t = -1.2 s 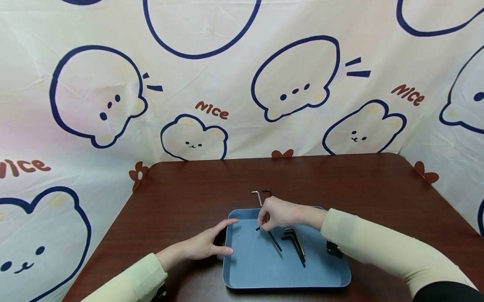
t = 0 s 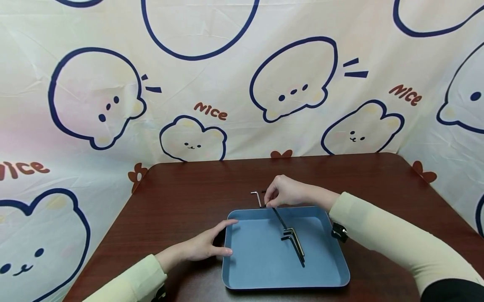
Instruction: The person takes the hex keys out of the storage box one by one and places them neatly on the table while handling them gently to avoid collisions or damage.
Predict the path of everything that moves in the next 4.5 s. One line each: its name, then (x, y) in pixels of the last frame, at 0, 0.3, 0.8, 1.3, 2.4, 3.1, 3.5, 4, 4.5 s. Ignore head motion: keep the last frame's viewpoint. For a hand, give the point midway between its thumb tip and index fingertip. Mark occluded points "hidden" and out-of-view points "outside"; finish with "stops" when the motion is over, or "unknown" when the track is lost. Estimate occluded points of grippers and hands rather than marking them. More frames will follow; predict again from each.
black hex key: (278, 216) (281, 208) (282, 194) (287, 183) (287, 193) (283, 197) stops
right hand: (261, 207) (265, 198) (269, 184) (275, 174) (276, 182) (274, 190) (272, 190) (272, 190) (272, 185)

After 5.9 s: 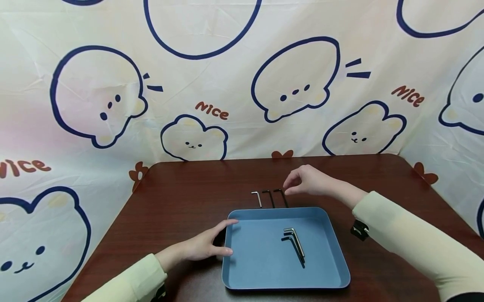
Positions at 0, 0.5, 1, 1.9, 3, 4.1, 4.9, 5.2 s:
black hex key: (296, 249) (296, 249) (296, 249) (297, 251) (298, 252) (302, 205) (305, 185) (304, 182)
right hand: (279, 191) (286, 199) (285, 215) (282, 241) (282, 238) (288, 195) (292, 175) (292, 173)

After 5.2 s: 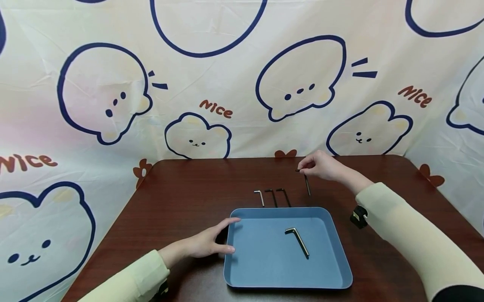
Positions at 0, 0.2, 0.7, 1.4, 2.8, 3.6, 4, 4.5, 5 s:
black hex key: (307, 182) (306, 182) (305, 188) (302, 195) (300, 196) stops
right hand: (295, 172) (294, 172) (292, 178) (290, 187) (289, 187) (292, 182) (291, 188) (289, 204) (288, 217)

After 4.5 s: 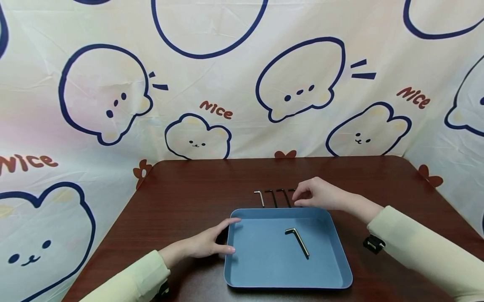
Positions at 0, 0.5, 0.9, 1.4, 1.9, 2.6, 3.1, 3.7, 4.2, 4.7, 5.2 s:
black hex key: (299, 242) (299, 242) (299, 242) (299, 242) (301, 244) (303, 241) (303, 243) (302, 245) (300, 236) (302, 222) (306, 212)
right hand: (289, 204) (288, 217) (288, 224) (287, 229) (286, 234) (284, 235) (284, 236) (284, 236) (284, 226) (286, 212) (290, 202)

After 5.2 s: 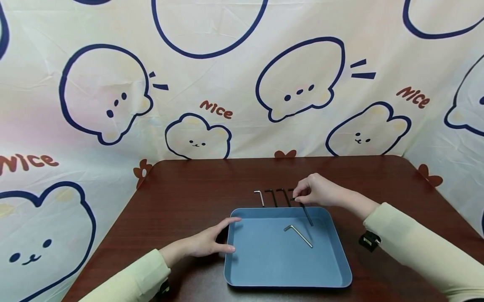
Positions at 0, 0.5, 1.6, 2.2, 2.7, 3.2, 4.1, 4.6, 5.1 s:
black hex key: (306, 211) (309, 203) (316, 181) (317, 182) (314, 190) (311, 194) stops
right hand: (290, 201) (294, 192) (304, 172) (306, 172) (303, 182) (300, 188) (298, 188) (302, 180) (299, 180)

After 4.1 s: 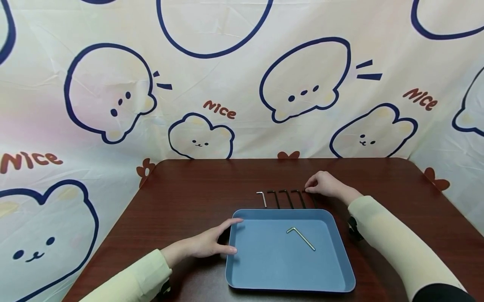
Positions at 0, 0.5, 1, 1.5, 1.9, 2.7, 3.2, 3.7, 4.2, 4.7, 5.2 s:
right hand: (301, 189) (305, 182) (302, 181) (301, 188) (296, 198) (290, 218) (289, 231) (287, 236) (287, 237) (288, 236) (287, 228)

